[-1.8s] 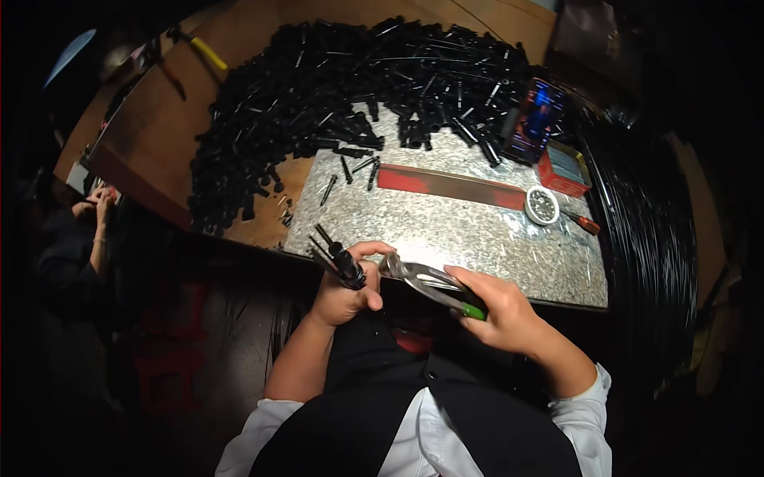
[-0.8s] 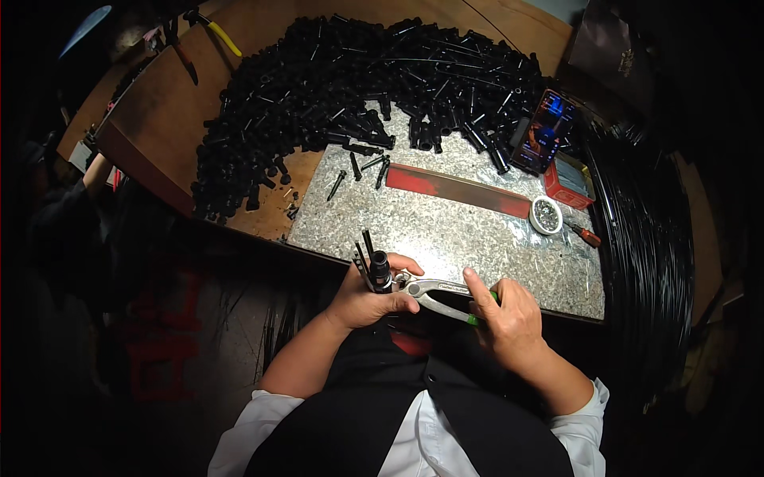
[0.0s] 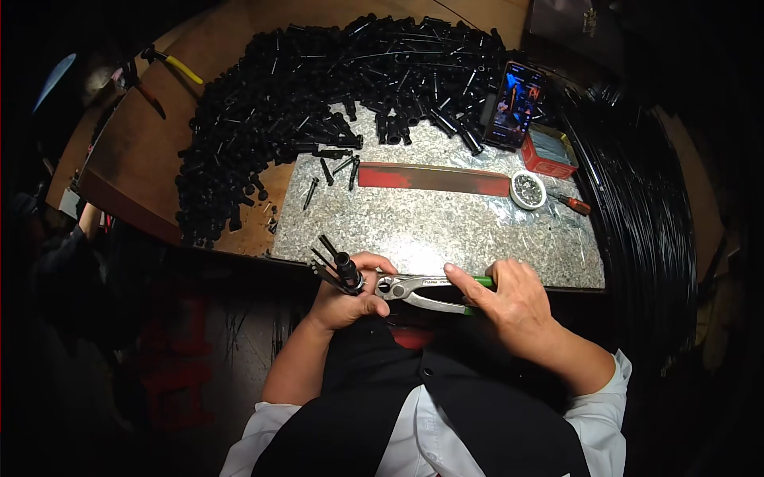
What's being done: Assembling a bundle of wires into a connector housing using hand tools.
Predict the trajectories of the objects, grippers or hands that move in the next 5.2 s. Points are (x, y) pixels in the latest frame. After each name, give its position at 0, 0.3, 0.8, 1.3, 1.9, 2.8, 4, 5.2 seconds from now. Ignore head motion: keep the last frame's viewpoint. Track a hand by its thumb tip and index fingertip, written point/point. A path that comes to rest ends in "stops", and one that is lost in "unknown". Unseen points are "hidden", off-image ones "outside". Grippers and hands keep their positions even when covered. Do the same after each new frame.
green-handled pincers: (427, 291) (435, 299) (476, 267) (552, 252) stops
bundle of black umbrella ribs: (344, 273) (353, 280) (312, 253) (316, 272) (537, 269) (416, 268) (448, 265) (450, 255)
left hand: (382, 314)/(387, 267) (400, 310)/(396, 288) (363, 260)/(354, 261) (199, 214)/(222, 249) (397, 303)/(417, 316) (430, 224)/(419, 172) (439, 242)/(437, 239) (434, 222)/(439, 219)
right hand: (478, 298)/(453, 268) (483, 311)/(453, 281) (472, 296)/(464, 249) (422, 356)/(409, 326) (492, 293)/(495, 279) (408, 326)/(430, 313) (432, 271)/(466, 262) (441, 255)/(446, 238)

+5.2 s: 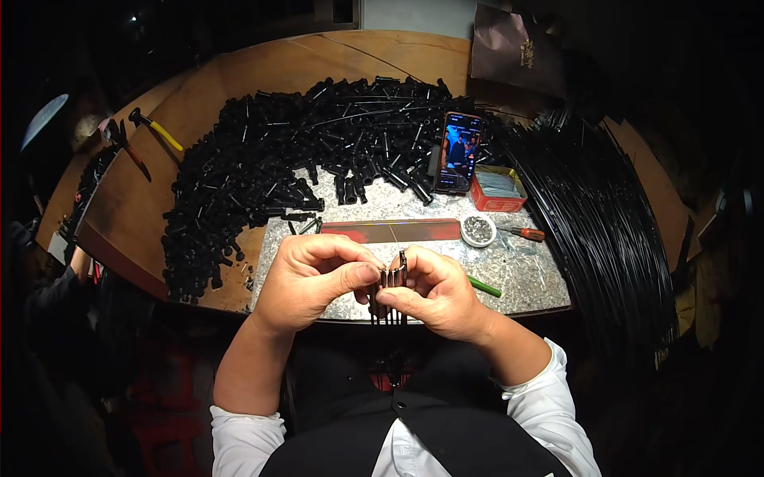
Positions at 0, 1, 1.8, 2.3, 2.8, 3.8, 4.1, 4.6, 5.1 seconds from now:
right hand: (384, 297)/(387, 283) (382, 287)/(383, 274) (379, 287)/(376, 274) (379, 288)/(377, 277) (377, 288)/(376, 275) (380, 280)/(381, 276) stops

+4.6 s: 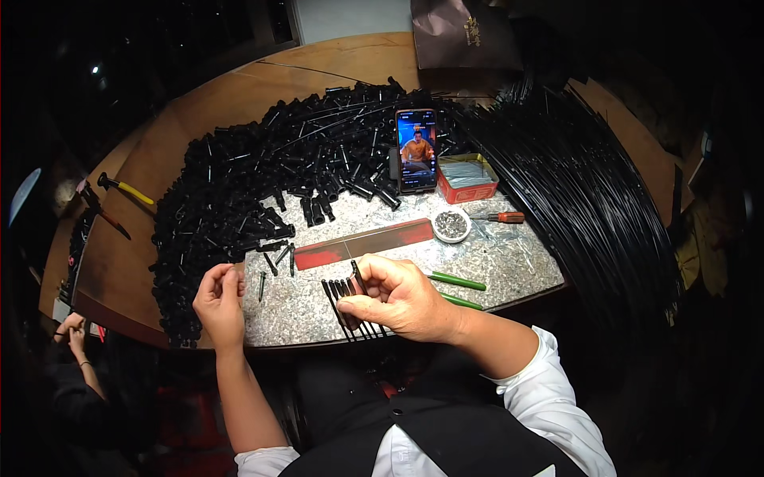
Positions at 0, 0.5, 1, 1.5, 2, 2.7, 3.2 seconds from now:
left hand: (231, 270)/(232, 265) (223, 293)/(221, 281) (229, 302)/(224, 291) (230, 306)/(226, 295) (229, 306)/(225, 296) (225, 298)/(222, 293) (226, 303)/(220, 292)

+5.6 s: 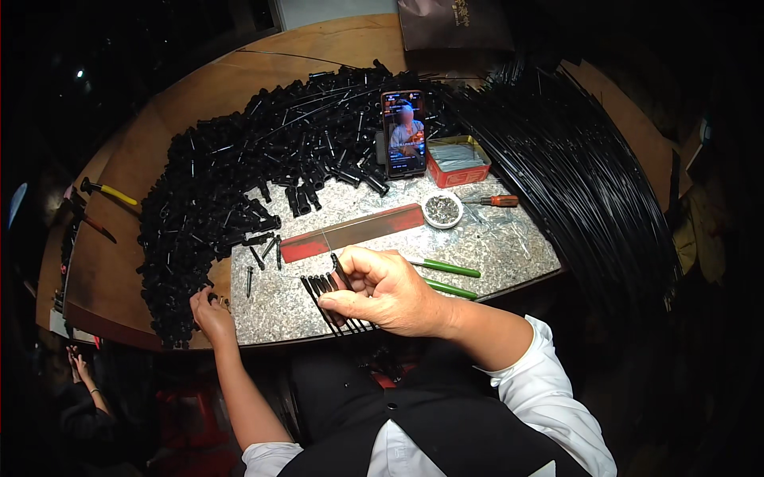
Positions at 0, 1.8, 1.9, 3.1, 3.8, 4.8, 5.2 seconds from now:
bundle of black umbrella ribs: (333, 302) (342, 298) (342, 298) (333, 307) (331, 316) (324, 308) (315, 315)
round black plastic notch cap: (214, 298) (295, 256) (296, 256) (309, 269) (304, 284) (290, 283) (296, 307)
left hand: (213, 302)/(209, 290) (295, 272)/(296, 242) (296, 273)/(297, 243) (302, 289)/(306, 266) (297, 299)/(307, 263) (303, 294)/(288, 264) (311, 317)/(296, 297)
right hand: (323, 303)/(339, 294) (330, 289)/(336, 283) (330, 289)/(336, 283) (326, 292)/(325, 292) (325, 300)/(323, 304) (310, 311)/(334, 300) (317, 327)/(330, 319)

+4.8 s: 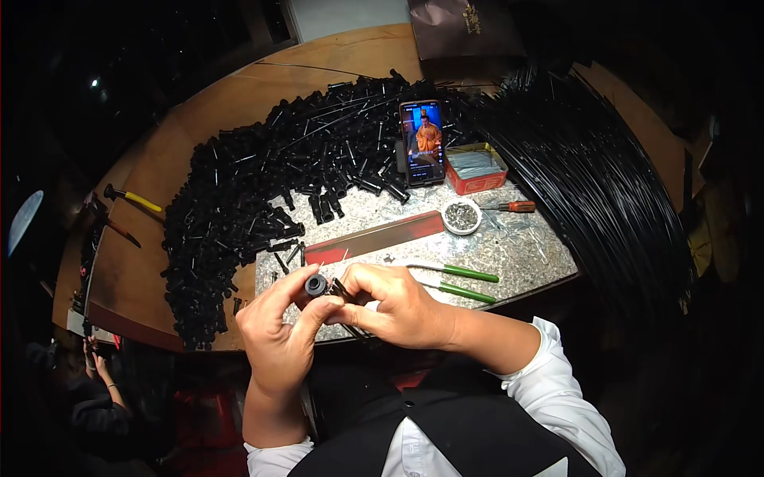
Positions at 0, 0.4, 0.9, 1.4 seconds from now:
bundle of black umbrella ribs: (347, 310) (338, 317) (334, 331) (330, 333)
round black plastic notch cap: (315, 286) (321, 309) (318, 327) (312, 325)
left hand: (327, 296)/(313, 269) (334, 319)/(321, 300) (329, 333)/(321, 315) (320, 331)/(311, 313)
right hand: (334, 313)/(356, 303) (340, 328)/(352, 321) (336, 344)/(353, 332) (338, 344)/(345, 337)

